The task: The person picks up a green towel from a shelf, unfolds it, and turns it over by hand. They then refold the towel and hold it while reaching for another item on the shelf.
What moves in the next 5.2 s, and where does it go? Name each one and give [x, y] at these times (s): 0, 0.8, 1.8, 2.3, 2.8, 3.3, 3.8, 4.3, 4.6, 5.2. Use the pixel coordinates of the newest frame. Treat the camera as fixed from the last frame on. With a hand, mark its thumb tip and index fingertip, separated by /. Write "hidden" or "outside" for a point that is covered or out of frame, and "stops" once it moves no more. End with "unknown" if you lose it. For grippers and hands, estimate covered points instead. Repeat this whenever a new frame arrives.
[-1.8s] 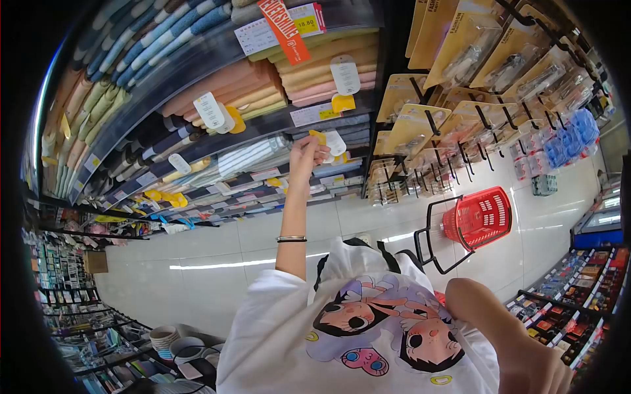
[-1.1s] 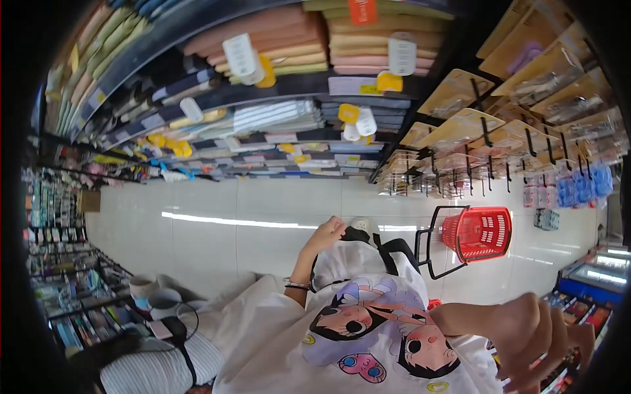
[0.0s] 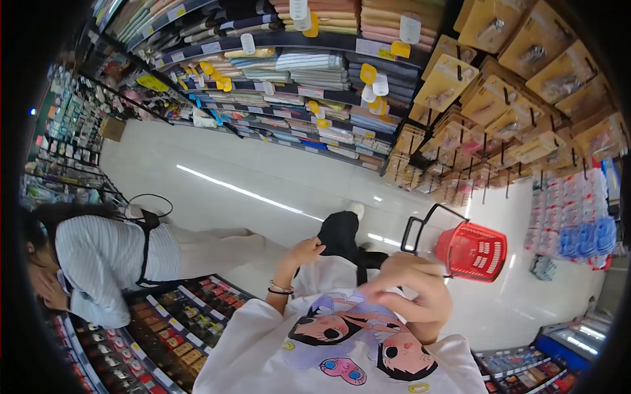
light green towel: hidden hidden [323, 117] [311, 161] [293, 167] [276, 147] [229, 93] [224, 83] [230, 82] [252, 96]
left hand: [325, 246]/[319, 244] [323, 148]/[323, 149] [319, 124]/[324, 127] [296, 166]/[303, 167] [281, 171]/[287, 175] [260, 152]/[269, 153] [216, 114]/[233, 98] [199, 88]/[223, 81] [209, 100]/[236, 82] [248, 125]/[252, 92]
right hand: [374, 295]/[370, 284] [202, 166]/[197, 154] [210, 120]/[211, 108] [162, 73]/outside [148, 75]/[151, 5] [167, 108]/[169, 45] [239, 94]/[243, 72] [221, 106]/[229, 86] [228, 85]/[234, 72] [248, 70]/[261, 58]

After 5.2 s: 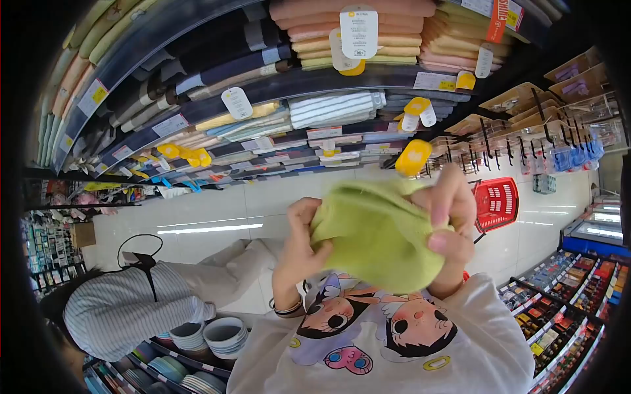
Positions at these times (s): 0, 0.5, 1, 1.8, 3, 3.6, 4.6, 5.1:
light green towel: [377, 234] [385, 226] [320, 232] [376, 260] [476, 286] [477, 242] [518, 287] [518, 286]
left hand: [337, 245]/[314, 196] [326, 220]/[317, 185] [306, 234]/[289, 195] [358, 265]/[354, 247] [445, 278]/[446, 263] [383, 259]/[368, 247] [508, 275]/[502, 258] [309, 330]/[300, 306]
right hand: [426, 238]/[432, 205] [436, 265]/[446, 247] [329, 280]/[323, 281] [378, 286]/[366, 278] [498, 278]/[496, 273] [507, 225]/[505, 220] [535, 282]/[535, 278] [586, 253]/[586, 251]

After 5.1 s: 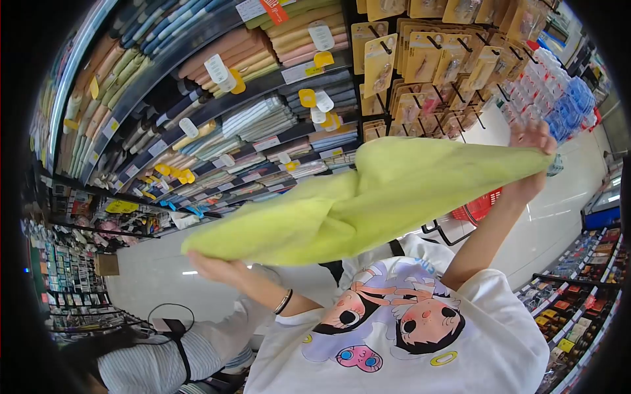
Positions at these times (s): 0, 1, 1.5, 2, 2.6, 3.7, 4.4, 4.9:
light green towel: [363, 202] [385, 215] [361, 255] [412, 212] [389, 203] [374, 183] [360, 184] [363, 193]
left hand: [190, 249]/[194, 237] [351, 196]/[347, 189] [324, 235]/[331, 228] [395, 201]/[392, 190] [371, 184]/[367, 168] [370, 182]/[360, 168] [360, 187]/[350, 175] [357, 197]/[348, 184]
right hand: [539, 150]/[539, 149] [383, 196]/[386, 183] [342, 227]/[342, 210] [403, 193]/[402, 167] [383, 175]/[386, 158] unknown

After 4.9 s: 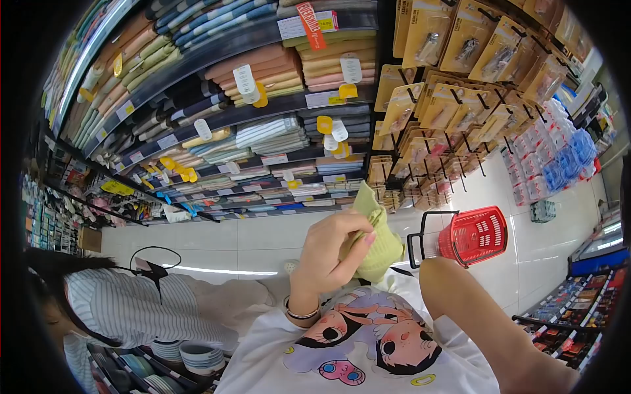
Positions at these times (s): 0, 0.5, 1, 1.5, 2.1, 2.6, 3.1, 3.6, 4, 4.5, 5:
light green towel: [377, 236] [380, 236] [377, 238] [362, 241] [388, 246] [409, 240] [343, 214] [370, 229] [423, 235] [404, 226] [404, 214]
left hand: [370, 239]/[366, 228] [374, 233]/[371, 225] [368, 233]/[363, 223] [348, 231]/[337, 220] [380, 258]/[377, 246] [393, 275]/[395, 259] [345, 243]/[351, 219] [358, 245]/[364, 226] [393, 294]/[396, 273] [365, 305]/[368, 299] [313, 244]/[316, 234]

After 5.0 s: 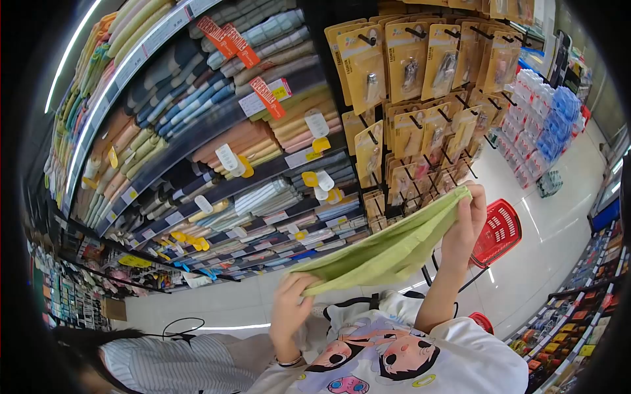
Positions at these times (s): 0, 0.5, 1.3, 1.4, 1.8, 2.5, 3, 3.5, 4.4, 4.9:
light green towel: [383, 252] [385, 268] [402, 274] [397, 285] [324, 302] [357, 346] [422, 326] [408, 312] [364, 260] [397, 261]
left hand: [315, 292]/[315, 284] [292, 308]/[278, 312] [296, 317]/[295, 311] [285, 306]/[285, 303] [285, 227]/[276, 227] [364, 312]/[356, 294] [405, 295]/[393, 282] [395, 272]/[375, 265] [338, 264]/[324, 265] [369, 268]/[350, 269]
right hand: [460, 196]/[460, 196] [475, 191]/[468, 188] [477, 204]/[468, 200] [484, 240]/[471, 241] [369, 391]/outside [380, 302]/[383, 291] [404, 284]/[400, 270] [395, 270]/[367, 259] [430, 268]/[420, 246] [439, 230]/[445, 209]

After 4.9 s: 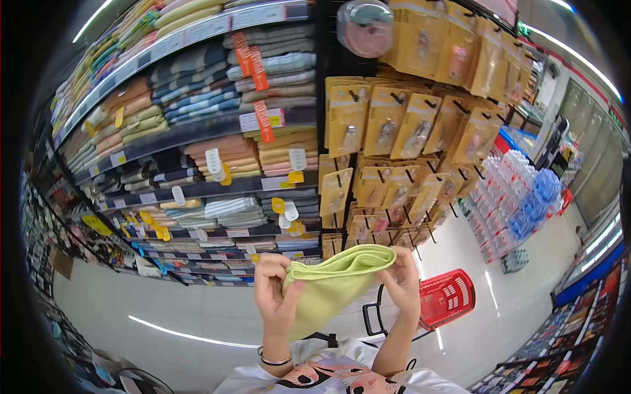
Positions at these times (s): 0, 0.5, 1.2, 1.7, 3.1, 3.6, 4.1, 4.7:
light green towel: [330, 285] [411, 294] [365, 313] [364, 320] [309, 304] [299, 298] [293, 294] [271, 302]
left hand: [303, 279]/[286, 275] [385, 307]/[384, 278] [348, 345]/[356, 324] [342, 351]/[351, 331] [297, 328]/[295, 303] unknown
right hand: [377, 271]/[386, 253] [445, 285]/[458, 279] unknown

